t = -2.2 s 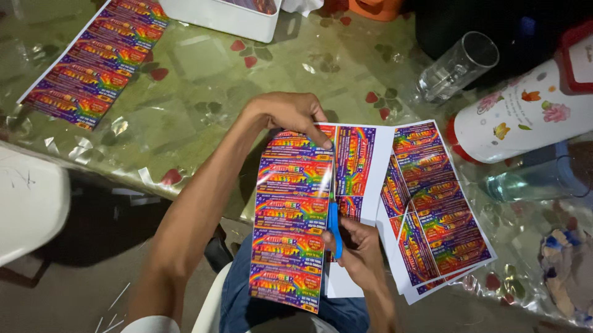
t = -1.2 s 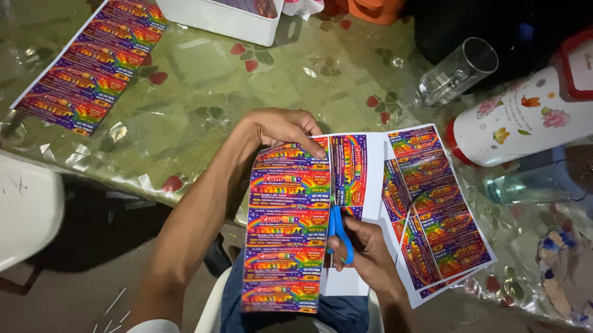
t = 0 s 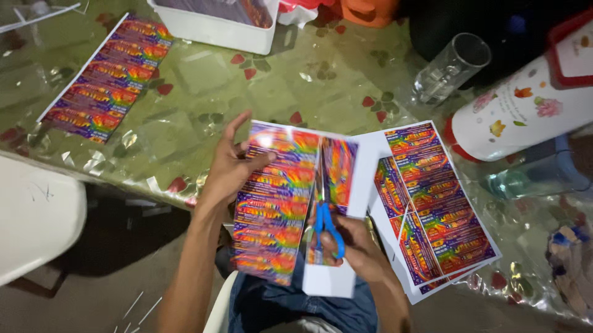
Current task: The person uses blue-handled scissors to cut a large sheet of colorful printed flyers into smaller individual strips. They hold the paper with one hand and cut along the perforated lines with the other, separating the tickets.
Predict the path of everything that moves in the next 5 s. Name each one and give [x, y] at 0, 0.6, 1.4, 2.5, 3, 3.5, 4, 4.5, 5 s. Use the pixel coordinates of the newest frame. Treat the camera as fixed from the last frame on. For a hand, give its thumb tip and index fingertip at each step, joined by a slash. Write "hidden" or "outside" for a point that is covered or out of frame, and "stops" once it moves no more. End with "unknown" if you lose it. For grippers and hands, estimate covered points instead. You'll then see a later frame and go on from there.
blue-handled scissors: [323, 205] [363, 226] [364, 158] [308, 289] [305, 278] stops
colorful sheet of five printed tickets: [276, 203] [236, 217] [293, 210] [313, 149] [326, 165] stops
left hand: [271, 156]/[247, 113] [178, 196]/[148, 192] [209, 222]/[185, 206] [288, 213]/[280, 196] [295, 233]/[290, 219] stops
right hand: [324, 237]/[314, 227] [346, 259]/[348, 240] [389, 175]/[372, 151] [300, 329]/[301, 312] [298, 316]/[296, 301] stops

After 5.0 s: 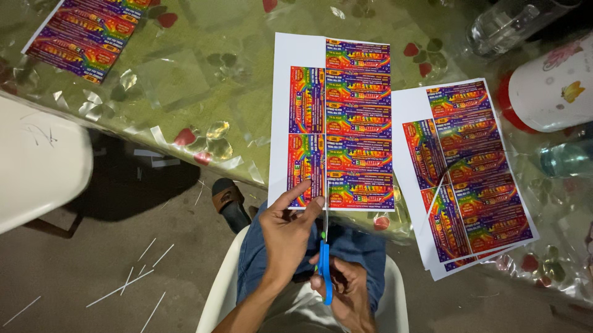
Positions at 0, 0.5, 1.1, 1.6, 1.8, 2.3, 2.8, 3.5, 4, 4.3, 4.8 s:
blue-handled scissors: [324, 243] [325, 244] [324, 246] [323, 246] [324, 246] [323, 246] [324, 245] [324, 240] [324, 239] [324, 237] [330, 196]
colorful sheet of five printed tickets: [359, 122] [359, 121] [358, 123] [357, 123] [358, 123] [357, 123] [355, 124] [356, 125] [356, 123] [355, 122] [364, 90]
left hand: [319, 201]/[311, 184] [319, 201]/[311, 185] [318, 202]/[310, 187] [318, 203]/[310, 187] [318, 203]/[310, 187] [316, 203]/[309, 187] [316, 204]/[308, 188] [317, 207]/[308, 191] [318, 205]/[308, 190] [318, 203]/[309, 188] [301, 150]/[293, 126]
right hand: [313, 279]/[313, 266] [314, 279]/[314, 267] [312, 280]/[313, 271] [312, 281]/[313, 271] [312, 281]/[314, 273] [311, 282]/[313, 271] [313, 280]/[314, 270] [312, 275]/[313, 266] [313, 274]/[314, 266] [312, 271]/[314, 264] [321, 223]/[317, 221]

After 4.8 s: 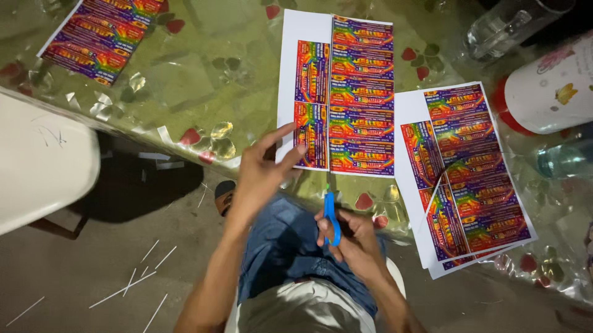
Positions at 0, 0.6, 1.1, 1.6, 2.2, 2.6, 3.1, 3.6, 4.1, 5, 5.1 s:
colorful sheet of five printed tickets: [362, 94] [352, 90] [355, 94] [354, 91] [354, 90] [349, 90] [351, 89] stops
left hand: [302, 151]/[294, 129] [307, 149]/[308, 124] [307, 151]/[309, 130] [307, 149]/[308, 127] [288, 134]/[286, 111] [305, 142]/[323, 123] stops

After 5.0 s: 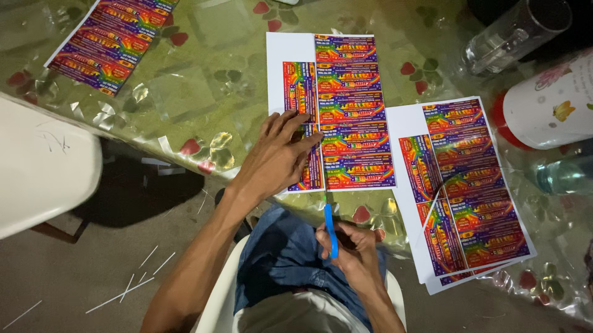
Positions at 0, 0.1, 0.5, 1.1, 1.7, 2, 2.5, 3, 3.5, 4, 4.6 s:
blue-handled scissors: [328, 205] [328, 205] [329, 205] [356, 255] [395, 156] [402, 155] [407, 166] [501, 163] [429, 153] [530, 99] [394, 154]
colorful sheet of five printed tickets: [352, 108] [353, 108] [353, 109] [352, 109] [360, 113] [360, 113] [357, 113] [352, 184] [343, 193] [401, 87] [345, 140]
white paper piece with two tickets: hidden hidden hidden [296, 110] [279, 106] [262, 95] [254, 104] stops
left hand: [304, 157]/[320, 137] [304, 157]/[320, 137] [304, 158]/[319, 137] [306, 156]/[321, 134] [310, 175]/[312, 145] [304, 145]/[306, 123] [335, 136]/[317, 104] [311, 171]/[316, 147] [323, 171]/[331, 160] [294, 86]/[259, 45] [338, 151]/[346, 123]
right hand: [319, 233]/[318, 236] [320, 234]/[319, 235] [320, 234]/[320, 234] [359, 290]/[353, 275] [377, 187]/[377, 176] [379, 184]/[378, 175] [382, 194]/[383, 180] [440, 192]/[453, 179] [408, 180]/[417, 154] [472, 143]/[492, 121] [365, 183]/[368, 173]

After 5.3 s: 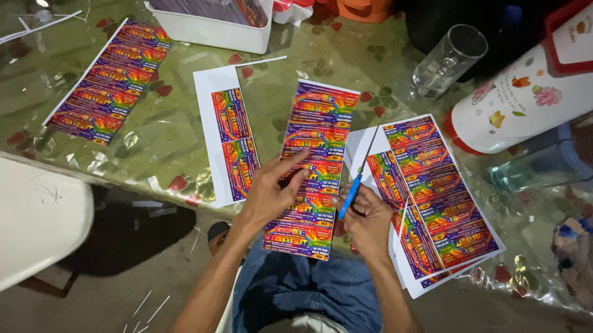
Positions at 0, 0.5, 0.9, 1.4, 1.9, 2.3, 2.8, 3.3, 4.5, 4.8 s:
colorful sheet of five printed tickets: [313, 168] [290, 160] [288, 163] [292, 163] [290, 163] [285, 164] [294, 161] stops
left hand: [306, 174]/[307, 151] [288, 160]/[286, 139] [285, 161]/[285, 138] [287, 165]/[291, 152] [286, 166]/[289, 151] [284, 160]/[283, 140] [294, 159]/[293, 135] [297, 163]/[299, 141] stops
right hand: [335, 199]/[342, 190] [337, 207]/[335, 196] [337, 207]/[335, 198] [337, 201]/[341, 185] [339, 201]/[341, 183] [335, 211]/[336, 197] [335, 224]/[326, 211] stops

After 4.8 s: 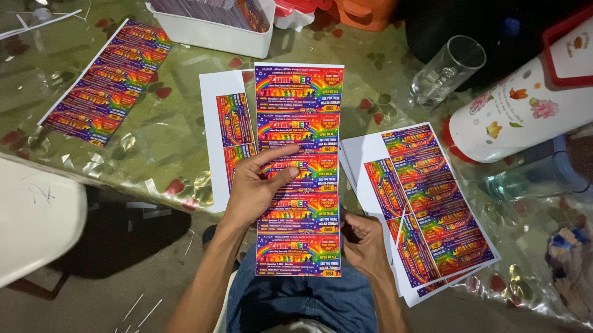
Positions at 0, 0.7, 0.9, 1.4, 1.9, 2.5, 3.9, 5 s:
colorful sheet of five printed tickets: [298, 171] [299, 173] [300, 176] [301, 177] [300, 177] [303, 185] [304, 188] [309, 200]
left hand: [298, 171]/[300, 148] [299, 173]/[301, 150] [299, 175]/[302, 152] [299, 177]/[301, 154] [299, 177]/[302, 153] [301, 182]/[304, 158] [303, 187]/[308, 165] [307, 196]/[312, 169]
right hand: [331, 231]/[325, 218] [333, 228]/[327, 213] [333, 227]/[326, 211] [331, 228]/[327, 209] [332, 228]/[329, 211] [333, 227]/[330, 208] [332, 228]/[331, 207] [337, 226]/[335, 211]

